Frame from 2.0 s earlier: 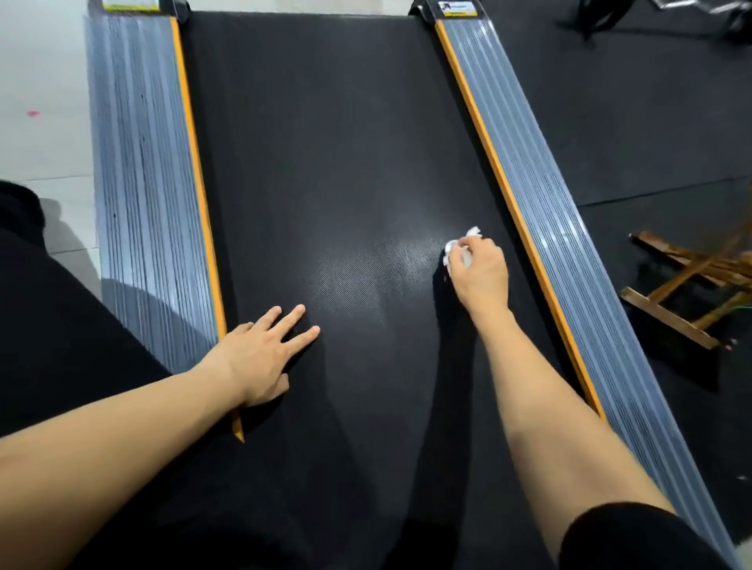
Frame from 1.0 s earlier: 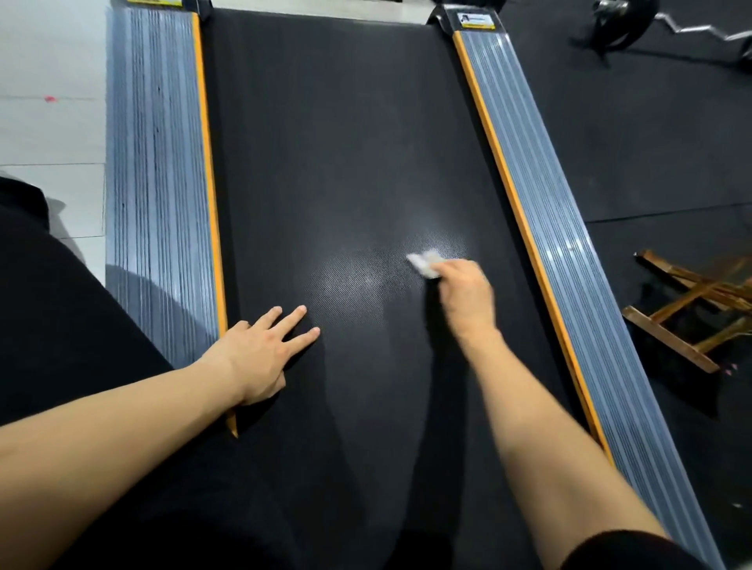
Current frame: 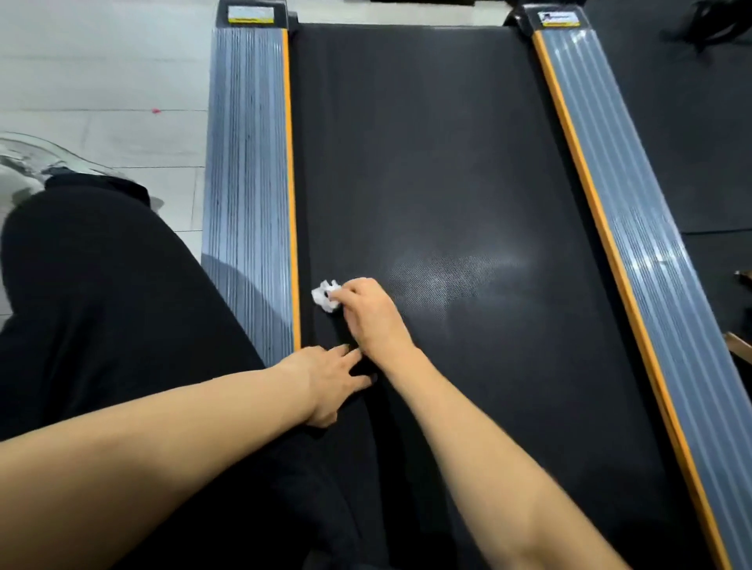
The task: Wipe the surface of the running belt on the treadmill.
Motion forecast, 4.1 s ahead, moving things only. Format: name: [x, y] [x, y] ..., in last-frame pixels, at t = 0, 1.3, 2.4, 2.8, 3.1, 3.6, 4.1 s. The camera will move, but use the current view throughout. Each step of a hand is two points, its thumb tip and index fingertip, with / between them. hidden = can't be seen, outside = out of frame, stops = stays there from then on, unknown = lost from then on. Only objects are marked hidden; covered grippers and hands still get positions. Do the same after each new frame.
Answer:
crumpled white wipe: [327, 295] [408, 259] [539, 205] [423, 222] [546, 200] [463, 201] [422, 207]
left hand: [338, 405]/[377, 366] [358, 372]/[364, 355] [369, 339]/[388, 270] [370, 337]/[388, 269] [369, 337]/[387, 267] [308, 272]/[324, 233] [302, 259]/[298, 202]
right hand: [349, 302]/[333, 298] [433, 266]/[416, 251] [549, 224]/[534, 204] [440, 226]/[426, 211] [557, 213]/[551, 206] [480, 217]/[473, 204] [437, 220]/[420, 202]

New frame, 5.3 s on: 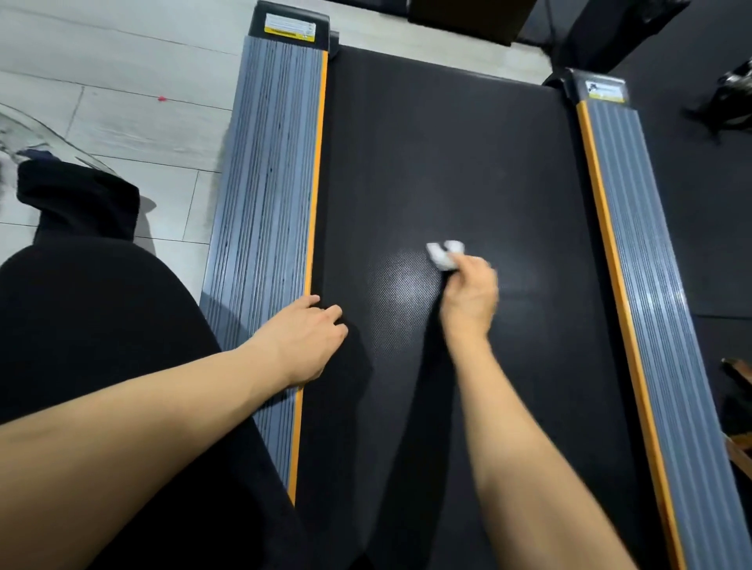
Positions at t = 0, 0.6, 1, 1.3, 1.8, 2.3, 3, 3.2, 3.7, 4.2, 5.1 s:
crumpled white wipe: [445, 255] [512, 271] [494, 268] [551, 274] [555, 274] [560, 268] [434, 242] [577, 258] [524, 252] [442, 224] [571, 233]
left hand: [326, 343]/[339, 327] [343, 345]/[361, 312] [328, 344]/[344, 312] [396, 289]/[405, 254] [405, 298]/[448, 241] [394, 292]/[430, 248] [390, 292]/[409, 244] [382, 298]/[406, 239] [372, 305]/[388, 241] [366, 283]/[360, 209] [365, 291]/[394, 242]
right hand: [452, 275]/[444, 257] [521, 291]/[511, 278] [502, 284]/[489, 262] [561, 296]/[560, 274] [565, 295]/[565, 276] [565, 282]/[565, 278] [438, 245]/[429, 242] [581, 258]/[568, 269] [524, 255]/[513, 254] [450, 232]/[442, 224] [565, 248]/[559, 234]

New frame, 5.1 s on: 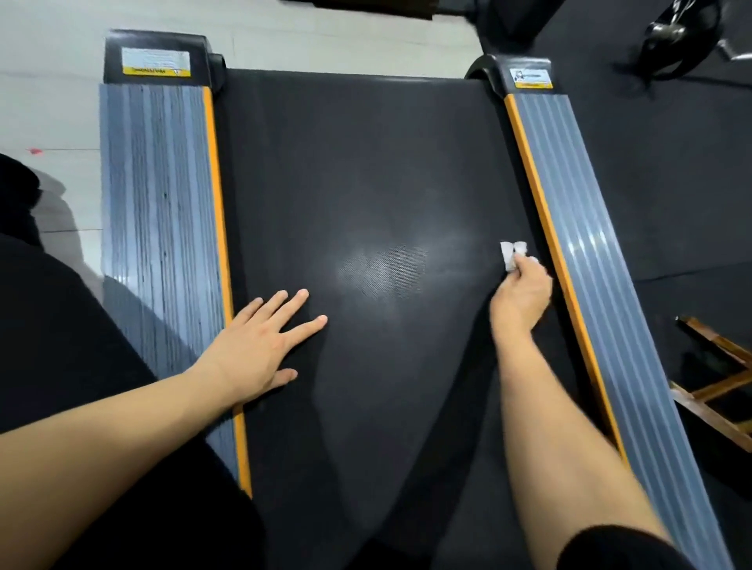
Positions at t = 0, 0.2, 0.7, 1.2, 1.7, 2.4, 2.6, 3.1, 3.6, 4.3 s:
crumpled white wipe: [515, 255] [331, 270] [281, 286] [355, 251] [369, 227] [247, 236] [338, 222] [307, 249] [356, 220] [437, 192]
left hand: [304, 367]/[327, 307] [286, 362]/[312, 294] [255, 328]/[251, 256] [248, 313]/[249, 256] [227, 284]/[231, 231] [280, 355]/[311, 316] [286, 347]/[318, 315] [259, 350]/[274, 308] [322, 323]/[331, 248] [316, 326]/[327, 250]
right hand: [511, 270]/[503, 257] [334, 281]/[327, 284] [294, 303]/[280, 293] [358, 272]/[346, 270] [373, 240]/[356, 232] [255, 251]/[246, 256] [352, 237]/[326, 229] [326, 256]/[312, 251] [367, 230]/[355, 235] [442, 205]/[426, 199]

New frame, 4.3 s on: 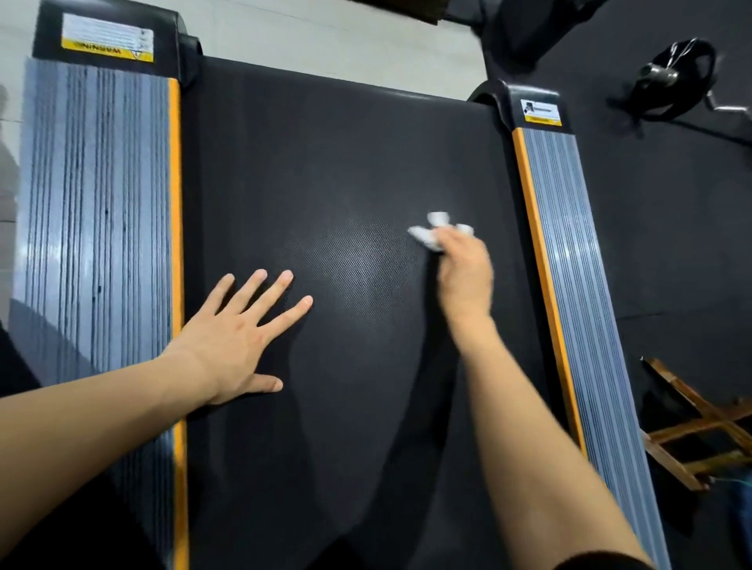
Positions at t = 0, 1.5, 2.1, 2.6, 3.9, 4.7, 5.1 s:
crumpled white wipe: [437, 232] [246, 252] [216, 217] [465, 222] [471, 218] [492, 207] [427, 192]
left hand: [288, 379]/[308, 293] [237, 395]/[276, 335] [236, 393]/[275, 334] [234, 391]/[264, 346] [301, 258]/[330, 207] [280, 312]/[306, 225] [269, 308]/[305, 227]
right hand: [441, 247]/[424, 237] [262, 268]/[241, 262] [230, 248]/[211, 232] [473, 254]/[460, 239] [481, 237]/[476, 219] [500, 222]/[496, 217] [442, 206]/[431, 186]

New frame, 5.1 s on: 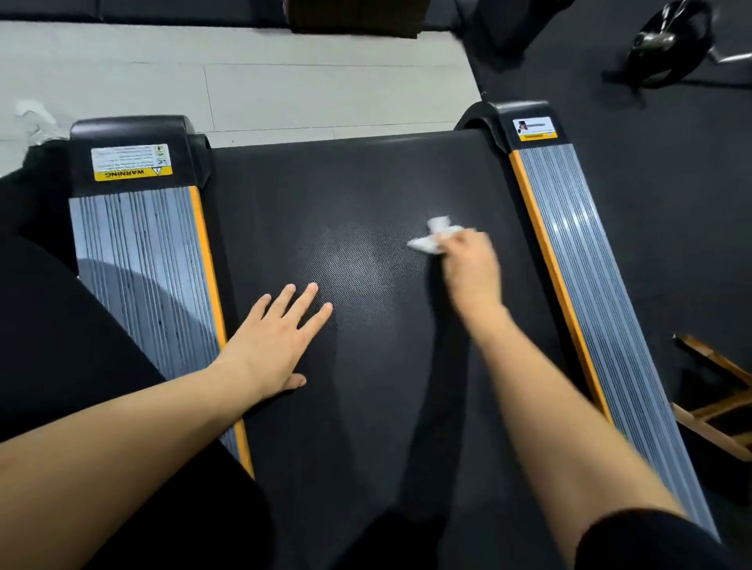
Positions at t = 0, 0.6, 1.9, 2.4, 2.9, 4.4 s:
crumpled white wipe: [435, 236] [481, 220] [348, 202] [279, 188] [223, 202] [435, 179]
left hand: [308, 375]/[328, 296] [304, 375]/[337, 319] [308, 355]/[324, 300] [297, 329]/[291, 282] [298, 341]/[288, 282] [309, 325]/[300, 259]
right hand: [452, 249]/[438, 229] [487, 232]/[475, 219] [358, 218]/[340, 215] [276, 206]/[286, 216] [240, 217]/[224, 215] [443, 205]/[430, 191]

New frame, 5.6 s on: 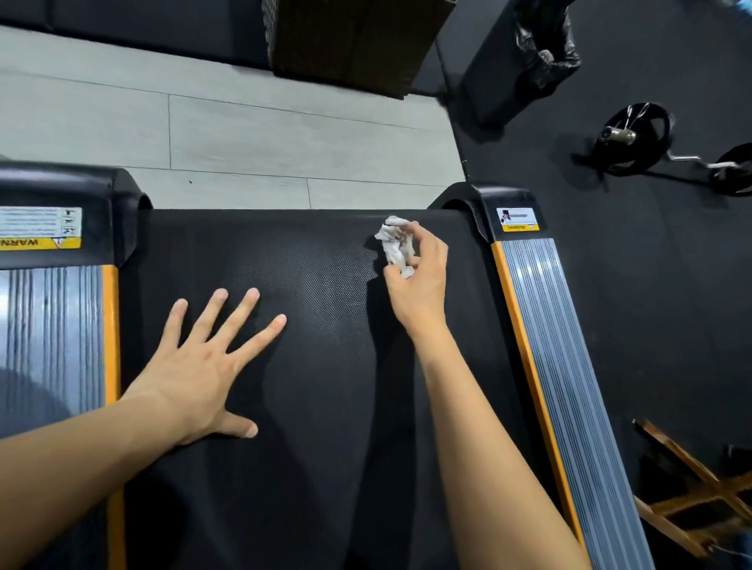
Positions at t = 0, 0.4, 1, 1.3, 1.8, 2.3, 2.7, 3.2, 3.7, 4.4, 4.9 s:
crumpled white wipe: [397, 243] [404, 243] [432, 259] [443, 265] [437, 263] [293, 258] [390, 237] [422, 219] [360, 216] [232, 277] [446, 277]
left hand: [262, 429]/[276, 312] [263, 429]/[277, 313] [262, 429]/[279, 314] [263, 428]/[278, 314] [263, 429]/[277, 313] [263, 428]/[278, 314] [262, 429]/[277, 315] [263, 428]/[278, 314] [262, 424]/[279, 311] [260, 419]/[276, 336] [264, 419]/[280, 336]
right hand: [396, 266]/[399, 228] [411, 236]/[413, 233] [446, 268]/[435, 255] [447, 279]/[443, 268] [445, 269]/[441, 261] [294, 277]/[283, 267] [395, 250]/[385, 236] [426, 230]/[418, 220] [366, 228]/[355, 219] [239, 287]/[225, 281] [455, 288]/[447, 275]

